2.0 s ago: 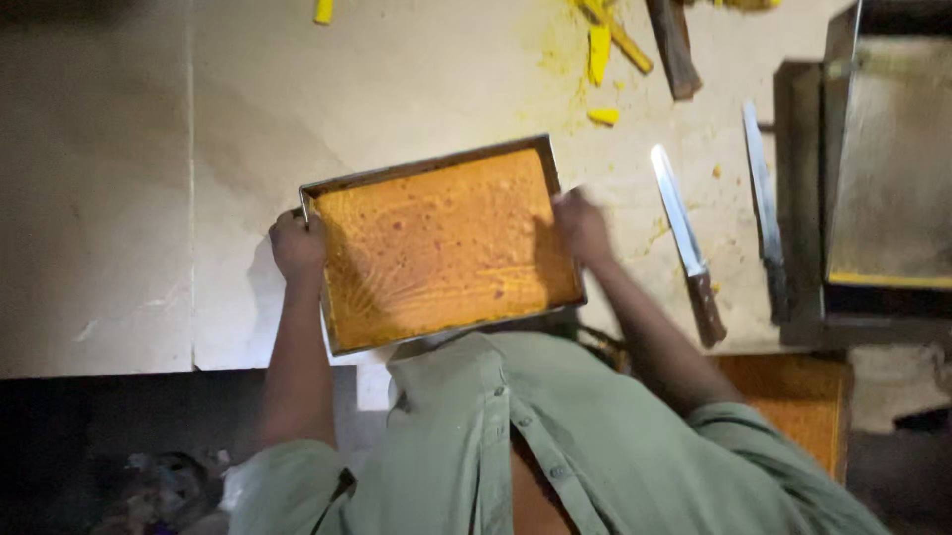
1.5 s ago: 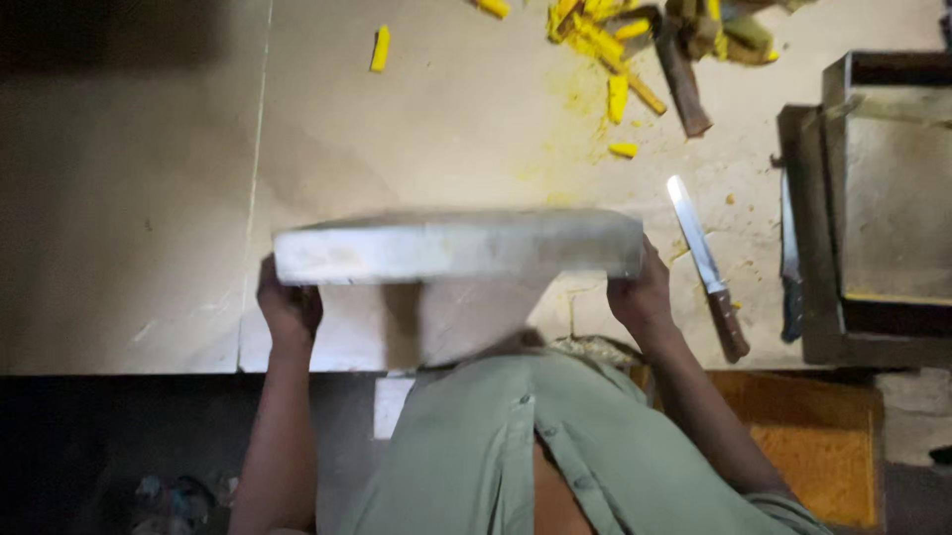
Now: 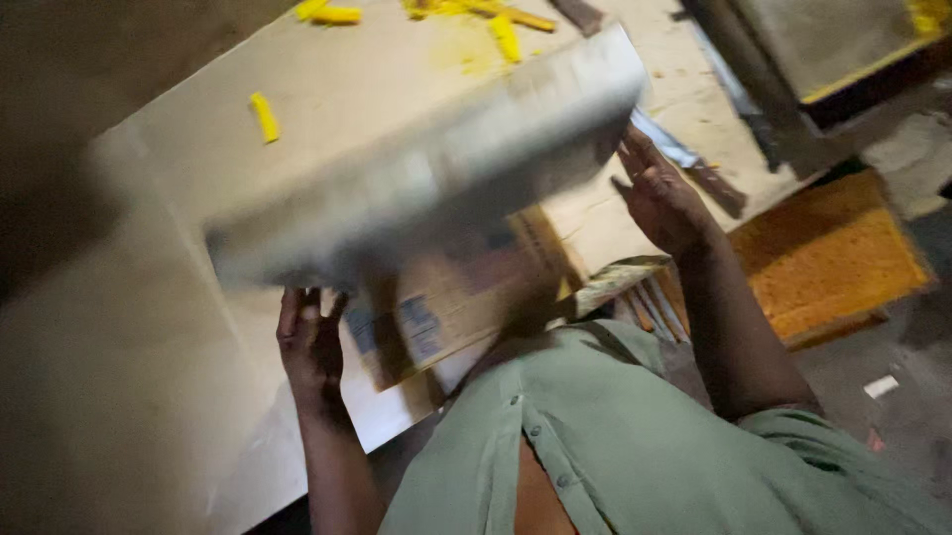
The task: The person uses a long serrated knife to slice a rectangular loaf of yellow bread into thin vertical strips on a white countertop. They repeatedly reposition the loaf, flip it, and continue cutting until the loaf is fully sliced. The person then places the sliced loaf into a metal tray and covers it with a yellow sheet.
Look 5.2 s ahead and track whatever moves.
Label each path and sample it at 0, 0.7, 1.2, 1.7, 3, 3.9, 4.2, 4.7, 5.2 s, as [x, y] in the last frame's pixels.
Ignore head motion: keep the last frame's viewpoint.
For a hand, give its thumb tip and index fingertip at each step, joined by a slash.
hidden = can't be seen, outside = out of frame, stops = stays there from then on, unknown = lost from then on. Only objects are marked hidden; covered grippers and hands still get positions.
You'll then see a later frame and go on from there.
rectangular metal baking tray: [431, 171] [863, 6] outside outside [845, 36] hidden hidden [822, 75] [822, 75]
large yellow bread slab: [461, 302] [461, 302] [461, 302] [461, 302] [461, 302] [465, 266] [449, 269] stops
stained newspaper lining sheet: [461, 302] [461, 302] [461, 302] [461, 302] [461, 302] [471, 268] [441, 289] [453, 286] [453, 286]
torn newspaper strip: hidden hidden hidden hidden hidden hidden [465, 205] [576, 118] [468, 64]
left hand: [320, 312]/[307, 280] [632, 178]/[616, 134] [560, 237]/[549, 216] [539, 298]/[531, 285] [461, 308]/[458, 289] [350, 272]/[347, 270] [462, 292]/[462, 289] [502, 301]/[494, 292] [353, 299]/[334, 295]
right hand: [644, 172]/[623, 131] [869, 134]/[933, 112] outside [717, 16]/outside [691, 20]/outside [543, 197]/[561, 191] [475, 224]/[471, 186] [623, 55]/[612, 54] [475, 94]/[452, 52]

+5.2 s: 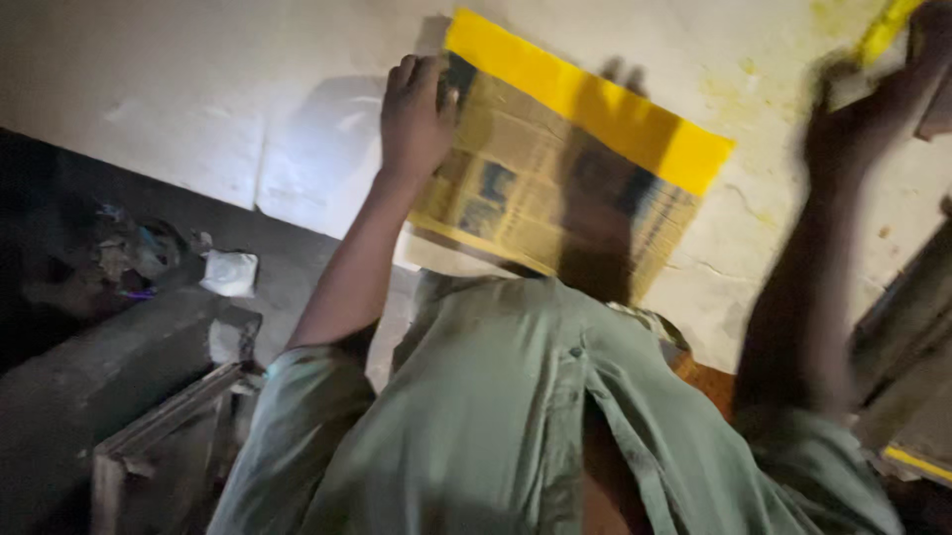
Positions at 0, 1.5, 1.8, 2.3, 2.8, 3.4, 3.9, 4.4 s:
stained newspaper lining sheet: [547, 186] [547, 186] [547, 186] [526, 186] [528, 189] [477, 177] [147, 74] hidden
left hand: [452, 94]/[441, 68] [560, 317]/[563, 285] [579, 336]/[586, 305] [532, 296]/[543, 271] [499, 270]/[524, 240] [484, 261]/[521, 242] [54, 57]/[2, 14] [273, 89]/[226, 32]
right hand: [821, 63]/[911, 2] [849, 244]/[831, 230] [747, 194]/[763, 171] [639, 259]/[642, 240] [630, 268]/[638, 262] [495, 321]/[496, 309] [470, 256]/[478, 224] [695, 218]/[737, 187]

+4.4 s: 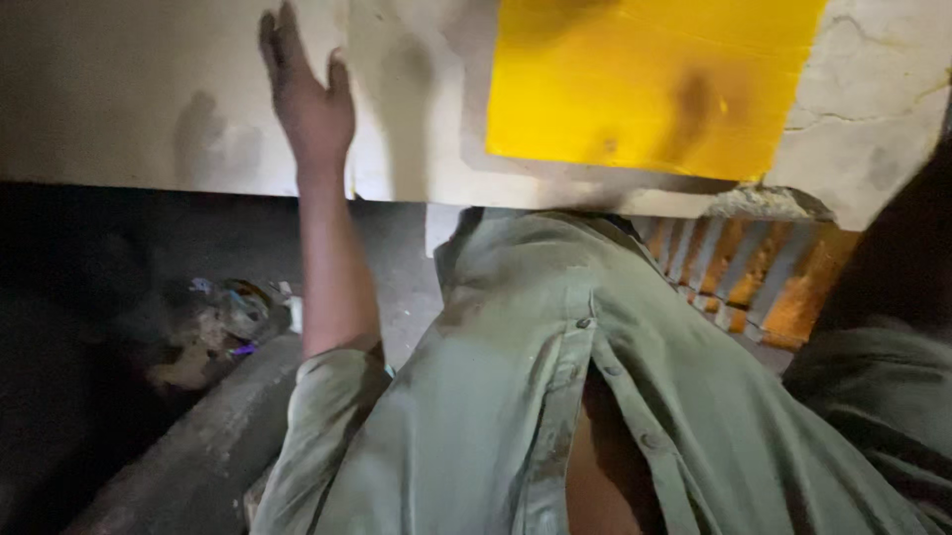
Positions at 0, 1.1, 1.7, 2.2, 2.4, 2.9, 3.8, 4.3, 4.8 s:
large yellow bread slab: [652, 71] [652, 71] [645, 48] [656, 28] [656, 28] [656, 39] outside outside outside
left hand: [342, 50]/outside [605, 204]/[598, 192] [475, 52]/[481, 95] unknown
right hand: [816, 44]/outside [602, 144]/[595, 134] outside outside outside [780, 65]/[762, 99] [699, 226]/[702, 222] [679, 215]/[673, 176] outside

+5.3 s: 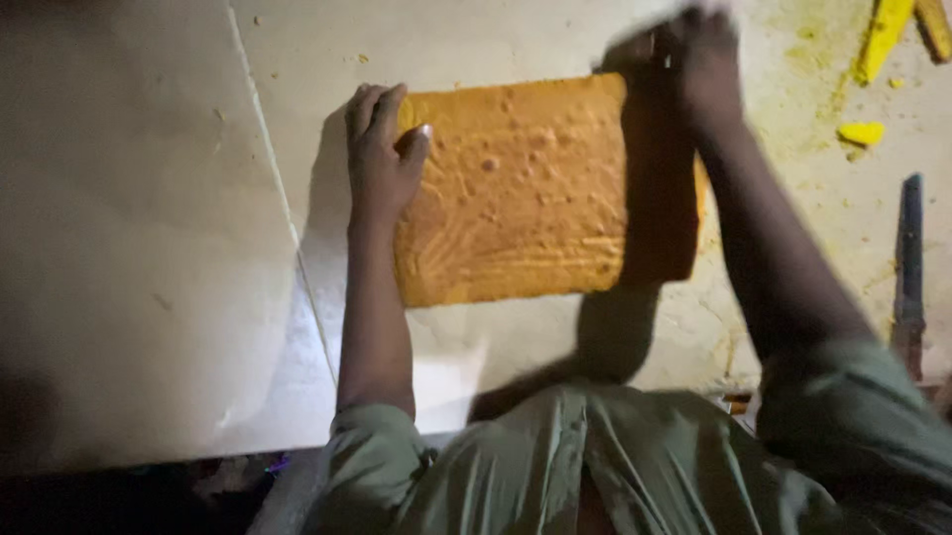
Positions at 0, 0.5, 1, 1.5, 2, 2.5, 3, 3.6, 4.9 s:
large yellow bread slab: [543, 190] [553, 301] [562, 297] stops
long serrated knife with wooden handle: [910, 282] [910, 282] [893, 288] [571, 272] [572, 268] [572, 274] [573, 302] [569, 319] [498, 336]
left hand: [430, 129]/[405, 83] [462, 315]/[427, 282] [444, 387]/[388, 344] [465, 374]/[422, 326] [490, 378]/[468, 328] [540, 365]/[548, 328] [547, 379]/[554, 326] [521, 380]/[526, 335] [484, 383]/[454, 339]

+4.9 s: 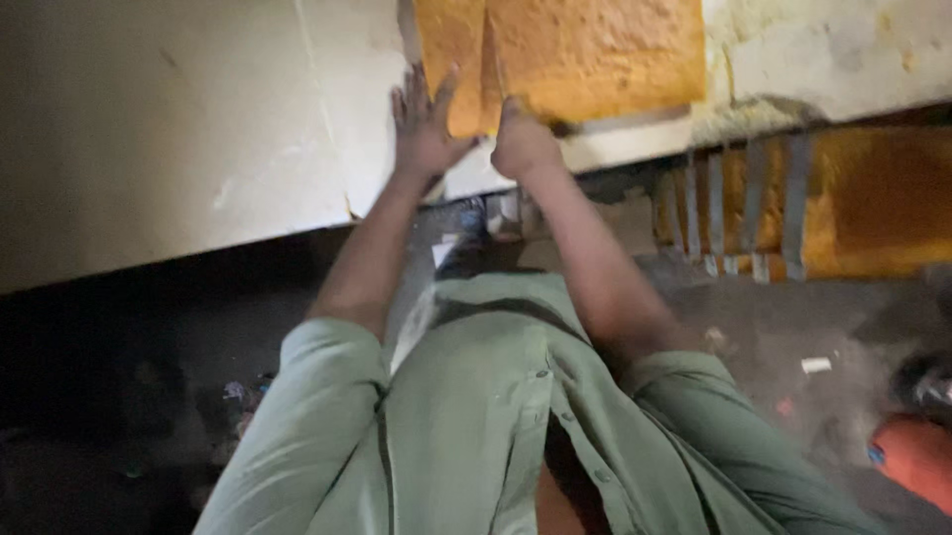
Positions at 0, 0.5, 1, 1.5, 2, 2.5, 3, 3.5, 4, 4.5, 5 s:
large yellow bread slab: [562, 42] [562, 42] [562, 42] [562, 42] [562, 42] [562, 42] outside [799, 28] stops
long serrated knife with wooden handle: [498, 67] [530, 110] outside outside [632, 56] [629, 140] [724, 138] [695, 16] [615, 178] [637, 154] [621, 104]
narrow yellow bread loaf: hidden hidden [456, 41] [456, 41] [456, 41] [456, 41] outside [613, 3] [536, 51] [546, 117] [540, 128]
left hand: [491, 137]/[456, 54] [485, 145]/[452, 63] [507, 161]/[485, 69] [610, 131]/[604, 56] [619, 117]/[616, 37] [537, 103]/[537, 48] [666, 34]/outside outside [566, 95]/[547, 40] [596, 154]/[592, 63] [610, 124]/[600, 70]
right hand: [504, 142]/[511, 106] [546, 195]/[558, 160] [620, 62]/[638, 18] [619, 40]/[635, 3] [635, 143]/[645, 103] [638, 212]/[650, 184] [664, 200]/[682, 192] [663, 95]/[680, 84] [641, 229]/[647, 224] [648, 229]/[658, 212] [625, 177]/[643, 143]

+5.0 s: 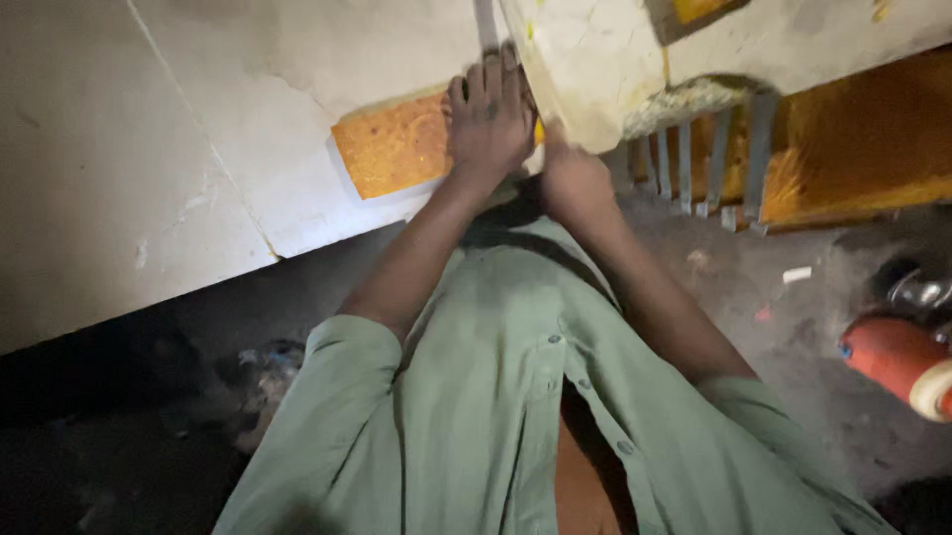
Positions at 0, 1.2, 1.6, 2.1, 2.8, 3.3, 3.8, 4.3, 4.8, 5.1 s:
long serrated knife with wooden handle: [531, 89] [569, 103] outside [478, 36] [499, 133] [488, 202] outside [587, 83] [571, 85] [581, 109]
narrow yellow bread loaf: [434, 138] [432, 45] [424, 25] [422, 25] [437, 64] outside outside [487, 110] [480, 118] [478, 120]
thin yellow bread trimming: hidden hidden hidden hidden [488, 58] [514, 36] hidden hidden hidden hidden
left hand: [525, 108]/[502, 47] outside [453, 144]/[422, 79] [462, 138]/[442, 74] [469, 115]/[450, 59] [347, 4]/outside outside [522, 152]/[527, 52] [555, 94]/[542, 44] [563, 88]/[545, 36]
right hand: [543, 176]/[561, 132] [575, 194]/[591, 170] [466, 60]/[491, 23] [490, 121]/[502, 97] [513, 199]/[521, 176] [559, 211]/[565, 191] outside [620, 166]/[632, 156] [599, 165]/[603, 134] [603, 197]/[609, 150]

